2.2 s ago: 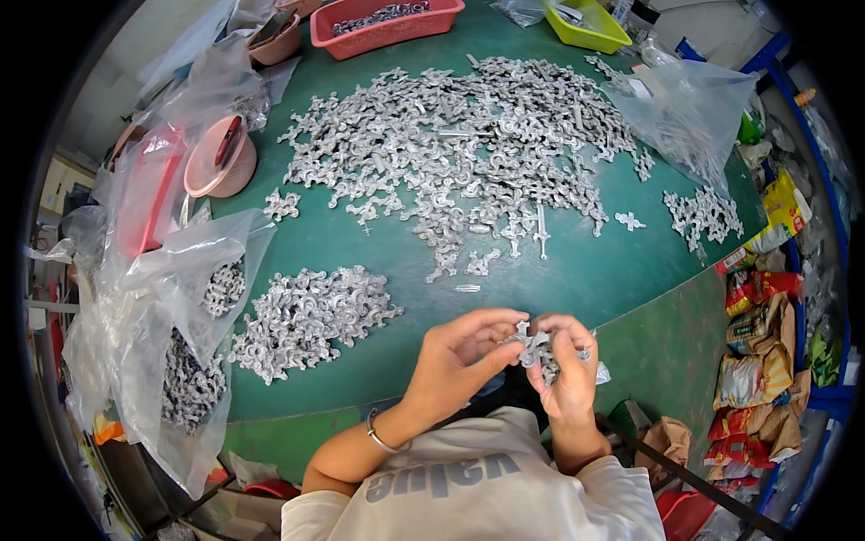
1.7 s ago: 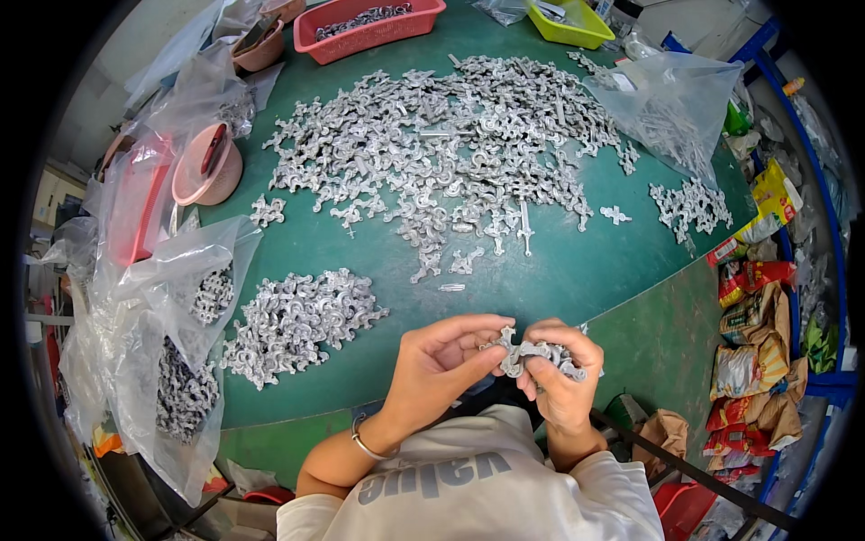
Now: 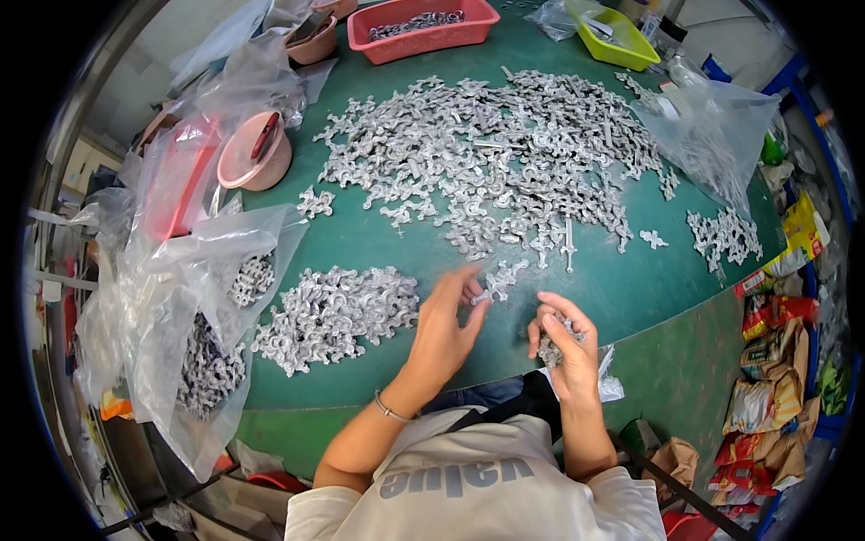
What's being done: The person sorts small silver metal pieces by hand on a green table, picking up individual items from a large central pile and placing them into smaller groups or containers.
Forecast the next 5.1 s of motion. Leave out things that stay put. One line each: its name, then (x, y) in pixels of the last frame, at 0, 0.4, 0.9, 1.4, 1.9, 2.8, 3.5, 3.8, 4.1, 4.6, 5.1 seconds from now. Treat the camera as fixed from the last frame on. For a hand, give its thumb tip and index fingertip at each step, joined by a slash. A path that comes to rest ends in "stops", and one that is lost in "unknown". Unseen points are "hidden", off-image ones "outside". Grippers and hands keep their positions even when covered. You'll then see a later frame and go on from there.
handful of small metal scraps: (557, 344) (573, 354) (571, 367) (573, 367) (580, 332) (573, 345) (577, 353) (581, 324) (581, 323) (581, 321) (581, 357)
silver metal piece: (492, 288) (530, 344) (535, 351) (538, 353) hidden hidden hidden hidden hidden hidden hidden
silver metal piece: (510, 272) (510, 272) (510, 272) (510, 272) (510, 272) (533, 330) (495, 329) hidden hidden hidden hidden
silver metal piece: hidden hidden hidden hidden (542, 251) (542, 251) (542, 251) (542, 251) (544, 252) (528, 298) (514, 340)
left hand: (484, 306)/(481, 271) (507, 361)/(514, 330) (503, 372)/(510, 347) (504, 372)/(511, 348) (366, 312)/(361, 287) (512, 326)/(530, 326) (470, 323)/(488, 317) (363, 300)/(359, 290) (364, 297)/(357, 281) (469, 336)/(472, 296) (490, 343)/(501, 323)
right hand: (547, 318)/(540, 296) (551, 341)/(546, 330) (563, 341)/(559, 349) (566, 341)/(562, 355) (558, 318)/(551, 306) (553, 325)/(545, 316) (553, 337)/(550, 325) (556, 312)/(558, 299) (545, 271)/(555, 264) (553, 307)/(547, 316) (543, 348)/(539, 347)

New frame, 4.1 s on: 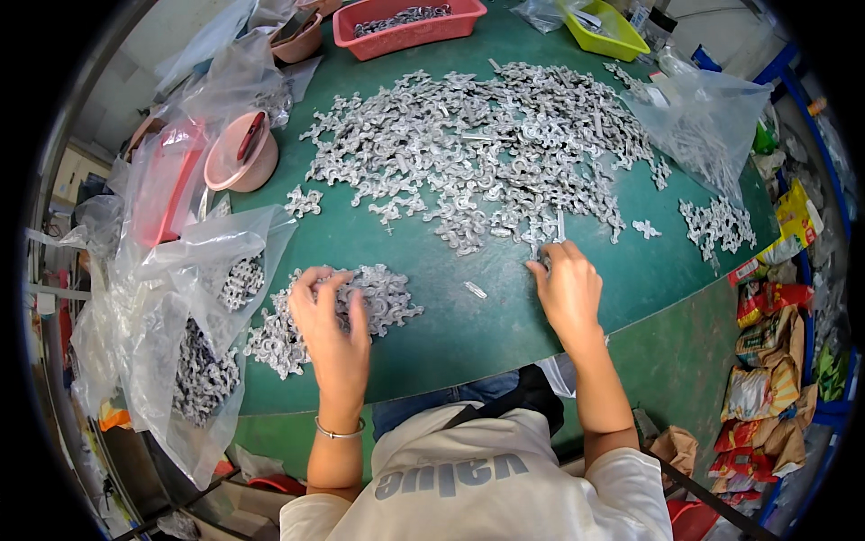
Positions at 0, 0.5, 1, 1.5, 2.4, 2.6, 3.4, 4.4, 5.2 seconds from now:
handful of small metal scraps: (575, 315) (575, 313) (577, 351) (569, 348) (555, 343) (557, 343) hidden (547, 310) (545, 331)
silver metal piece: (535, 245) (521, 292) (508, 336) hidden hidden hidden hidden hidden hidden
silver metal piece: hidden hidden hidden hidden (497, 333) (495, 336) (352, 264) stops
silver metal piece: hidden hidden hidden hidden hidden hidden hidden (499, 293) (494, 331)
left hand: (354, 297)/(346, 281) (461, 333)/(463, 292) (484, 339)/(494, 319) (337, 307)/(336, 295) (476, 346)/(487, 321) (476, 344)/(485, 319) (334, 317)/(335, 306) (381, 270)/(373, 241) (461, 335)/(467, 327)
right hand: (537, 264)/(547, 256) (547, 300)/(541, 310) (538, 343)/(533, 341) (519, 245)/(529, 234) (518, 342)/(511, 344) (519, 339)/(514, 339) (490, 250)/(496, 241) (512, 304)/(509, 308) (512, 320)/(508, 322)

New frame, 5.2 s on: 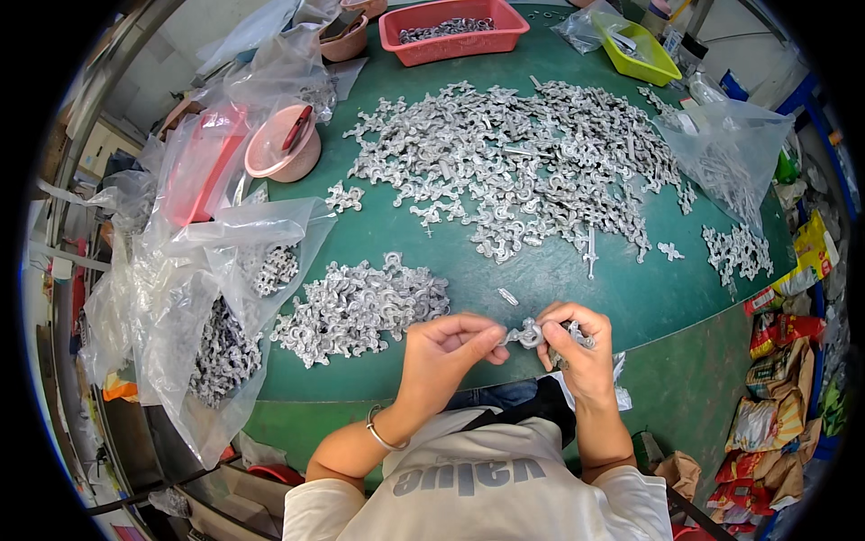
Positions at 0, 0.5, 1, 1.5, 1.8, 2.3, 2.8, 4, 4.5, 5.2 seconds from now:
handful of small metal scraps: (573, 338) (571, 341) (568, 312) (562, 319) (558, 323) (559, 348) (558, 346) (561, 304) (568, 333) (557, 291)
silver metal piece: (526, 334) (531, 338) (424, 283) hidden hidden hidden hidden hidden hidden hidden
silver metal piece: hidden hidden hidden (527, 237) (516, 293) (512, 319) (514, 323) hidden hidden hidden
silver metal piece: hidden hidden hidden hidden hidden hidden hidden (508, 290) (515, 328) hidden
left hand: (495, 335)/(500, 329) (498, 339)/(507, 339) (407, 305)/(404, 291) (365, 301)/(368, 286) (461, 329)/(463, 299) (485, 327)/(488, 311) (489, 321)/(492, 329) (455, 321)/(454, 299) (488, 343)/(490, 330) (391, 310)/(390, 310)
right hand: (543, 325)/(539, 327) (550, 321)/(547, 334) (537, 301)/(539, 291) (533, 245)/(536, 238) (544, 288)/(536, 287) (547, 312)/(540, 318) (549, 314)/(540, 329) (531, 295)/(534, 299) (535, 318)/(536, 328) (529, 283)/(532, 277)

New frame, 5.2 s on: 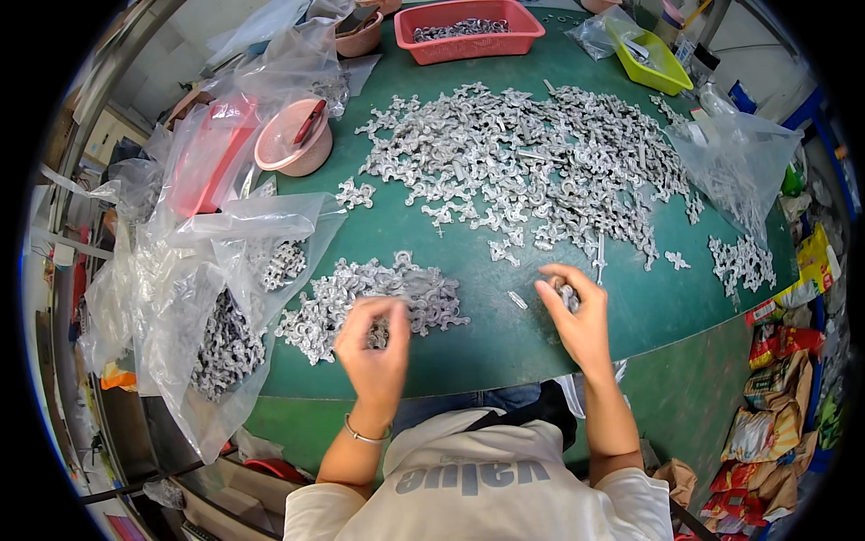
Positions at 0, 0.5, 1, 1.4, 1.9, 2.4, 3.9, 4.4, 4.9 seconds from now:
handful of small metal scraps: (568, 296) (568, 312) (568, 329) (573, 342) (570, 343) (551, 340) (591, 381) hidden hidden
silver metal piece: (503, 252) (517, 247) (505, 317) (507, 334) (507, 336) hidden hidden hidden hidden
left hand: (402, 310)/(401, 309) (379, 311)/(368, 293) (475, 336)/(481, 293) (488, 340)/(494, 321) (486, 339)/(491, 329) (376, 260)/(368, 263) (398, 255)/(400, 232) (355, 354)/(318, 329) (364, 372)/(303, 359)
right hand: (540, 287)/(543, 281) (532, 266)/(536, 264) (532, 324)/(528, 328) (537, 340)/(534, 330) (533, 339)/(532, 332) (516, 336)/(511, 334) (605, 375)/(602, 374) (647, 358)/(673, 346) (437, 354)/(395, 270)

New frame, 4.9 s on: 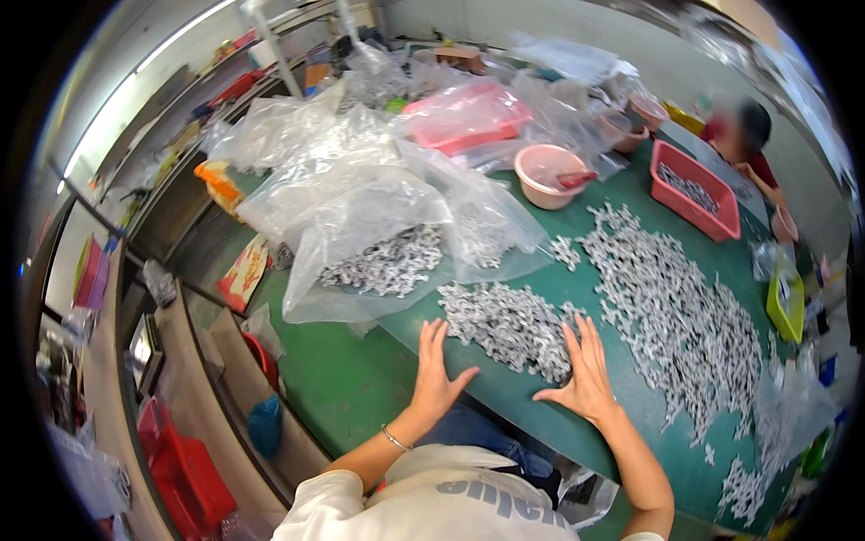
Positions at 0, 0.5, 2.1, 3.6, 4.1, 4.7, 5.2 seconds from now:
handful of silver metal pieces: hidden hidden (556, 354) (465, 304) (413, 246) (410, 259) (410, 259)
clear plastic bag of metal pieces: (358, 230) (358, 230) (358, 230) (358, 230) (358, 245) (363, 249) (366, 236)
left hand: (477, 370)/(448, 323) (524, 391)/(504, 343) (549, 406)/(556, 374) (402, 324)/(376, 319) (380, 311)/(365, 307) (394, 315)/(372, 308) (475, 363)/(469, 339)
right hand: (540, 399)/(570, 325) (544, 369)/(557, 326) (557, 377)/(561, 336) (477, 271)/(467, 277) (397, 246)/(427, 228) (437, 296)/(436, 257) (526, 360)/(553, 287)

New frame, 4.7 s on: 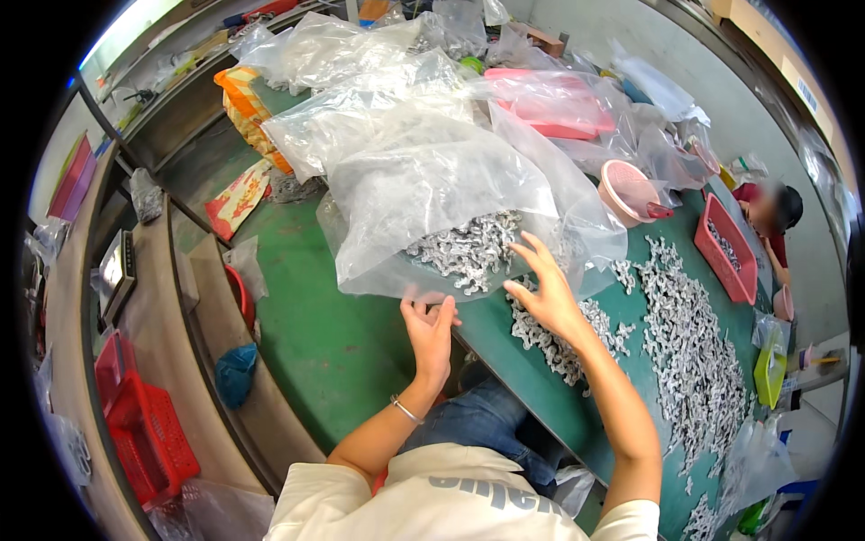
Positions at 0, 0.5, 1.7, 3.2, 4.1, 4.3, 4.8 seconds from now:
clear plastic bag of metal pieces: (432, 214) (445, 201) stops
left hand: (453, 299)/(420, 283) (534, 370)/(535, 345) (525, 369)/(533, 349) (570, 402)/(588, 380) (572, 397)/(581, 403) (571, 397)/(580, 403) (558, 379)/(565, 352)
right hand: (509, 290)/(516, 247) (579, 375)/(620, 310) (574, 363)/(585, 337) (613, 390)/(615, 385) (616, 399)/(613, 396) (617, 398)/(612, 396) (610, 367)/(617, 358)

